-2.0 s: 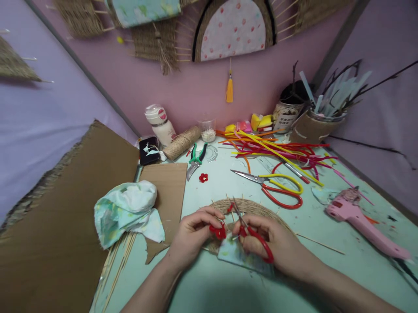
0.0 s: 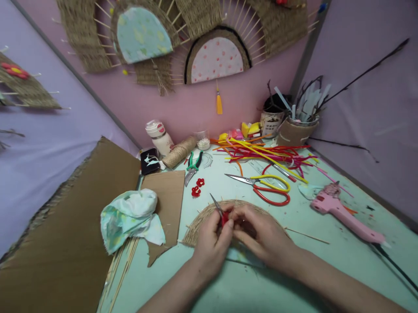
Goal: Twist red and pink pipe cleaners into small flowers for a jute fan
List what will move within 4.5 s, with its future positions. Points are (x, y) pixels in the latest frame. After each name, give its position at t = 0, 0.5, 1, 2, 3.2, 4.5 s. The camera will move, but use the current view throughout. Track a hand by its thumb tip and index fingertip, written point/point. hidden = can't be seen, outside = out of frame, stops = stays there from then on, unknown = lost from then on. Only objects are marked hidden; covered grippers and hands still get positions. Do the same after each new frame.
small red scissors: (222, 216) (245, 197) (241, 207) (243, 207) (249, 196) (220, 176)
short red pipe cleaner scrap: (222, 215) (222, 216) (225, 210) (223, 201) hidden hidden
left hand: (235, 223)/(238, 208) (222, 218)/(221, 217) (214, 204)/(215, 209) (217, 195)/(215, 199) (237, 224)/(240, 209) (233, 231)/(240, 230)
right hand: (235, 230)/(233, 226) (247, 204)/(249, 197) (243, 217)/(241, 209) (244, 220)/(244, 213) (250, 205)/(249, 198) (225, 178)/(223, 175)

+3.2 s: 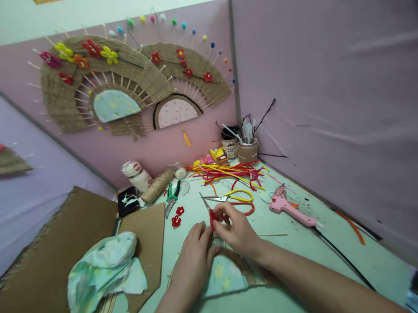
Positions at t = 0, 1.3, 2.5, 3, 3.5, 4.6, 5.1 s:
small red scissors: (211, 214) (197, 202) stops
left hand: (215, 244)/(216, 229) (210, 252)/(216, 249) (212, 252)/(217, 248) (212, 252)/(216, 248) (212, 253)/(217, 249) (205, 245)/(206, 232) (203, 206)/(206, 204)
right hand: (217, 222)/(214, 216) (202, 202)/(200, 200) (245, 160)/(245, 161) (247, 174)/(246, 169) (237, 161)/(239, 158) (201, 202)/(201, 202) (209, 209)/(213, 210)

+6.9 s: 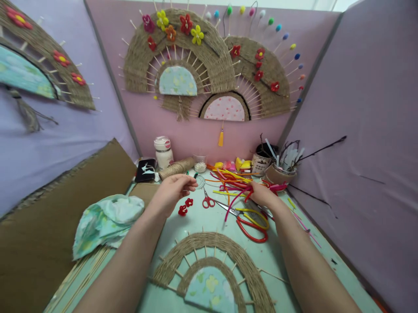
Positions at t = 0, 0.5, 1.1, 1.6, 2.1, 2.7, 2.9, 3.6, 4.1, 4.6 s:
long pink pipe cleaner: (242, 193) (245, 189) (232, 185) (214, 144) (232, 162) (224, 187) (222, 191) (233, 231) (232, 243) (240, 245)
left hand: (193, 178)/(196, 182) (230, 215)/(228, 214) (197, 183)/(197, 183) (184, 169)/(184, 167) (208, 193)/(208, 172) (218, 207)/(218, 211) (219, 212)/(223, 210) (211, 191)/(220, 183) (204, 194)/(220, 184) (208, 195)/(221, 187)
right hand: (245, 192)/(247, 188) (244, 192)/(247, 187) (243, 191)/(247, 191) (247, 185)/(253, 181) (231, 181)/(222, 168) (232, 182)/(221, 180) (229, 187)/(218, 185) (219, 196)/(212, 196) (216, 198)/(213, 203) (217, 192)/(219, 201)

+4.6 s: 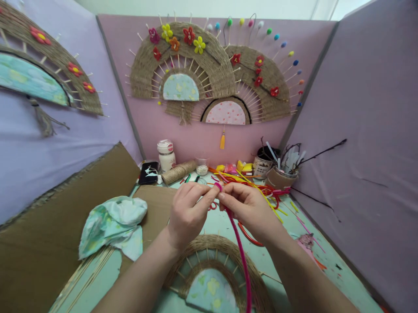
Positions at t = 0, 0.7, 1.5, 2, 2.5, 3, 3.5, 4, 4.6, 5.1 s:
long pink pipe cleaner: (240, 245) (242, 245) (241, 244) (238, 248) (239, 253) (225, 256) (237, 258) (239, 258) (242, 249) (236, 237)
left hand: (210, 197)/(222, 188) (216, 188)/(212, 185) (213, 189)/(215, 193) (216, 198)/(218, 204) (223, 200)/(219, 209) (227, 204)/(223, 207) (219, 196)/(221, 202) (225, 199)/(220, 206) (224, 197)/(222, 204) (227, 199)/(222, 206)
right hand: (218, 193)/(220, 203) (220, 188)/(221, 200) (220, 187)/(219, 192) (220, 196)/(217, 195) (223, 199)/(222, 201) (225, 197)/(228, 202) (224, 196)/(222, 196) (222, 199)/(222, 198) (225, 193)/(221, 191) (222, 194)/(222, 196)

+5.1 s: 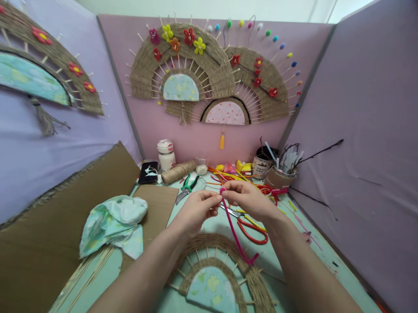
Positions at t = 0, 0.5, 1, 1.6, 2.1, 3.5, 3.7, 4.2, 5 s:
long pink pipe cleaner: (235, 235) (230, 236) (215, 192) (217, 193) (218, 190) (219, 189) (217, 188) (214, 186) (213, 187)
left hand: (227, 197)/(222, 204) (223, 199)/(220, 196) (214, 185)/(211, 183) (214, 188)/(214, 196) (212, 184)/(217, 183) (219, 197)/(222, 198) (218, 193)/(219, 196) (214, 188)/(215, 190) (214, 191)/(219, 190)
right hand: (221, 193)/(222, 195) (220, 198)/(223, 204) (215, 200)/(217, 206) (222, 195)/(219, 198) (223, 194)/(222, 200) (220, 190)/(218, 199) (217, 187)/(217, 199) (215, 188)/(215, 199) (215, 195)/(215, 205)

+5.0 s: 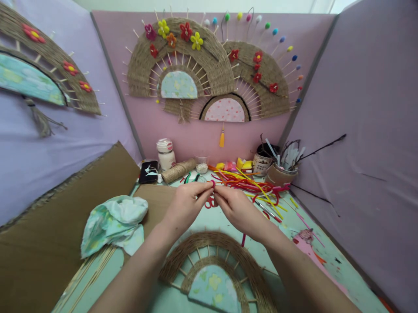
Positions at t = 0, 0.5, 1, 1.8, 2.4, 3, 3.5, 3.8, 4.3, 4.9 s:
long pink pipe cleaner: (214, 185) (243, 234) (183, 179) (185, 165) (191, 159) (195, 163) (200, 175) (204, 182) (197, 167) (203, 188)
left hand: (214, 190)/(219, 188) (213, 192)/(217, 183) (218, 186)/(220, 192) (219, 186)/(215, 185) (213, 186)/(207, 181) (214, 185)/(209, 189) (213, 189)/(209, 195) (212, 192)/(209, 196) (215, 185)/(213, 189) (214, 198)/(208, 204)
right hand: (216, 193)/(215, 203) (214, 189)/(216, 195) (225, 179)/(222, 184) (217, 186)/(220, 188) (216, 184)/(217, 190) (213, 188)/(216, 190) (214, 194)/(212, 195) (215, 198)/(207, 199) (215, 186)/(217, 191) (214, 200)/(214, 204)

